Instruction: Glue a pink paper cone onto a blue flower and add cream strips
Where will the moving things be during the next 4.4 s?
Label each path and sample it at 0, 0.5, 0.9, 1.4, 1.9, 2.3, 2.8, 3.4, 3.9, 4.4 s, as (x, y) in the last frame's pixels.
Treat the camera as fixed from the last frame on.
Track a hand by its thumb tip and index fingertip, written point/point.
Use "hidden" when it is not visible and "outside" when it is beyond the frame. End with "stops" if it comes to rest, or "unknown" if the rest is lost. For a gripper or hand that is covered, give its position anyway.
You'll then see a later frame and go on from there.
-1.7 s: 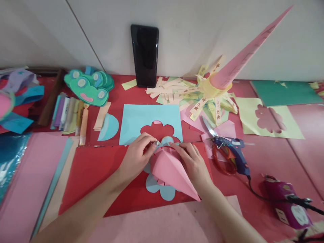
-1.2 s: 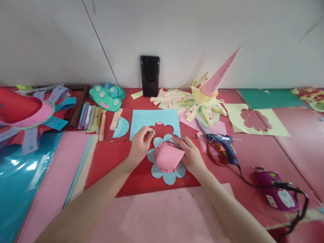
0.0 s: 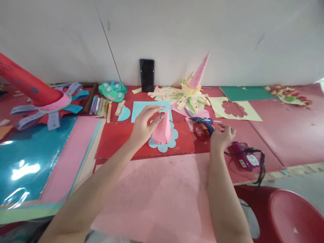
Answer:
pink paper cone: (163, 130) (163, 126) (159, 125) (157, 123) stops
blue paper flower: (164, 140) (165, 136) (162, 135) (159, 132) stops
blue hot glue gun: (206, 124) (206, 123) (211, 117) (191, 127) (191, 128) (191, 128) (190, 128) (190, 128) (192, 129) (193, 129)
left hand: (162, 116)/(165, 110) (169, 112)/(168, 111) (165, 111)/(164, 108) (159, 143)/(157, 140) (154, 143)/(155, 144) (154, 142)/(155, 143) (152, 140)/(154, 139) (155, 141)/(154, 140) stops
right hand: (218, 127)/(217, 124) (207, 123)/(209, 128) (212, 121)/(212, 124) (182, 136)/(195, 129) (184, 136)/(194, 129) (184, 136)/(194, 129) (184, 136)/(194, 128) (181, 137)/(193, 130) (191, 134)/(197, 130) (162, 147)/(158, 140)

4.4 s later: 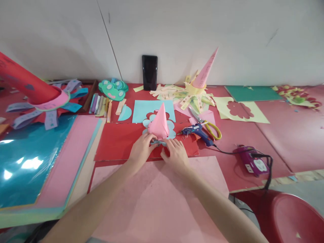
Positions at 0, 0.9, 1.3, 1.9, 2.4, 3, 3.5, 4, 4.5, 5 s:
blue hot glue gun: (198, 132) (198, 132) (198, 132) (198, 132) (198, 132) (197, 131) (205, 127) (204, 129) (203, 129) (200, 130)
left hand: (156, 143)/(156, 141) (156, 143)/(156, 141) (156, 143)/(156, 141) (150, 123)/(151, 123) (169, 104)/(174, 107) (169, 104)/(169, 107) (168, 105)/(168, 109) (160, 124)/(161, 120) (160, 145)/(165, 144) (156, 145)/(162, 144)
right hand: (165, 149)/(161, 142) (164, 149)/(160, 142) (164, 148)/(160, 142) (181, 141)/(176, 139) (214, 137)/(215, 132) (198, 133)/(201, 131) (210, 131)/(208, 131) (207, 133)/(208, 132) (207, 134)/(208, 132) (204, 135)/(206, 133)

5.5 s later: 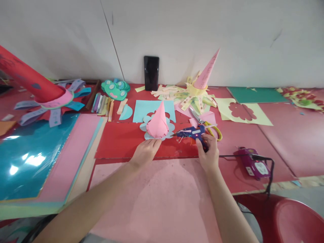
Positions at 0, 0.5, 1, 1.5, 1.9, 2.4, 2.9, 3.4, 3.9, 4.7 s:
blue hot glue gun: (195, 134) (192, 136) (195, 134) (194, 134) (193, 135) (190, 136) (185, 136) (184, 136) (185, 136) (187, 136)
right hand: (197, 141)/(202, 136) (191, 143)/(198, 136) (195, 139)/(201, 135) (194, 139)/(201, 135) (187, 145)/(200, 135) (187, 144)/(196, 136) (186, 144)/(191, 138) (187, 144)/(190, 138) (188, 144)/(191, 139) (188, 143)/(194, 138)

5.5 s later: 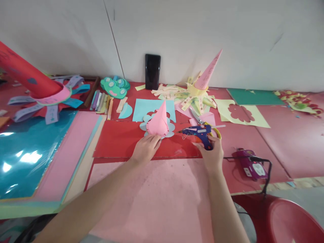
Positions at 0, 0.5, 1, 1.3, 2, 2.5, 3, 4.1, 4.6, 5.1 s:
blue hot glue gun: (200, 132) (215, 126) (208, 126) (210, 128) stops
left hand: (159, 139)/(160, 141) (164, 144)/(163, 144) (167, 149)/(167, 144) (166, 148)/(166, 144) (165, 147)/(165, 144) (163, 146)/(163, 147) stops
right hand: (195, 141)/(206, 136) (218, 131)/(220, 135) (211, 127)/(212, 128) (175, 142)/(170, 138) (172, 145)/(165, 139) (171, 146)/(165, 141) stops

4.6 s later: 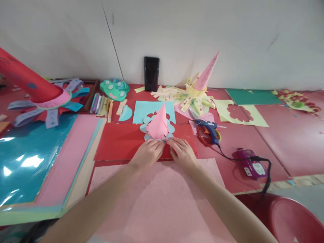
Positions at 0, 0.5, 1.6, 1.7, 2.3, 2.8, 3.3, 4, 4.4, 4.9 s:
pink paper cone: (158, 124) (158, 124) (158, 124) (158, 124) (159, 125) (159, 126) (160, 128) (163, 130) stops
left hand: (162, 147)/(165, 146) (162, 148)/(165, 147) (162, 147)/(164, 148) (162, 147)/(164, 147) (137, 127)/(136, 127) (139, 129)/(139, 129) (142, 132)/(142, 133) (142, 132)/(141, 135) (143, 136)/(143, 125) (138, 132)/(140, 125)
right hand: (172, 147)/(165, 142) (172, 147)/(164, 142) (173, 145)/(167, 139) (173, 146)/(167, 139) (176, 142)/(170, 137) (174, 144)/(167, 139) (163, 136)/(173, 122) (160, 133)/(164, 120) (164, 130)/(167, 116) (178, 119)/(175, 121)

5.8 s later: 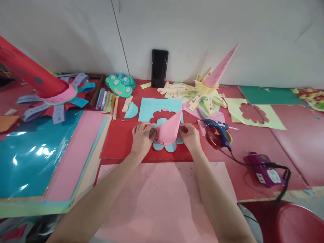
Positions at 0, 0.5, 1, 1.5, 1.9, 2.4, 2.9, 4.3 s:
pink paper cone: (170, 130) (169, 131) (167, 132) (165, 132) (166, 132) (167, 131) (166, 129) (162, 130)
left hand: (153, 131)/(155, 130) (151, 130)/(153, 126) (152, 130)/(153, 126) (148, 129)/(153, 128) (147, 128)/(152, 128) (153, 133)/(157, 132) (156, 134)/(157, 125) (163, 143)/(153, 117)
right hand: (178, 127)/(177, 128) (184, 123)/(182, 126) (180, 125)/(178, 127) (183, 123)/(187, 133) (179, 123)/(178, 132) (181, 123)/(176, 123) (175, 126)/(176, 137) (176, 128)/(175, 130)

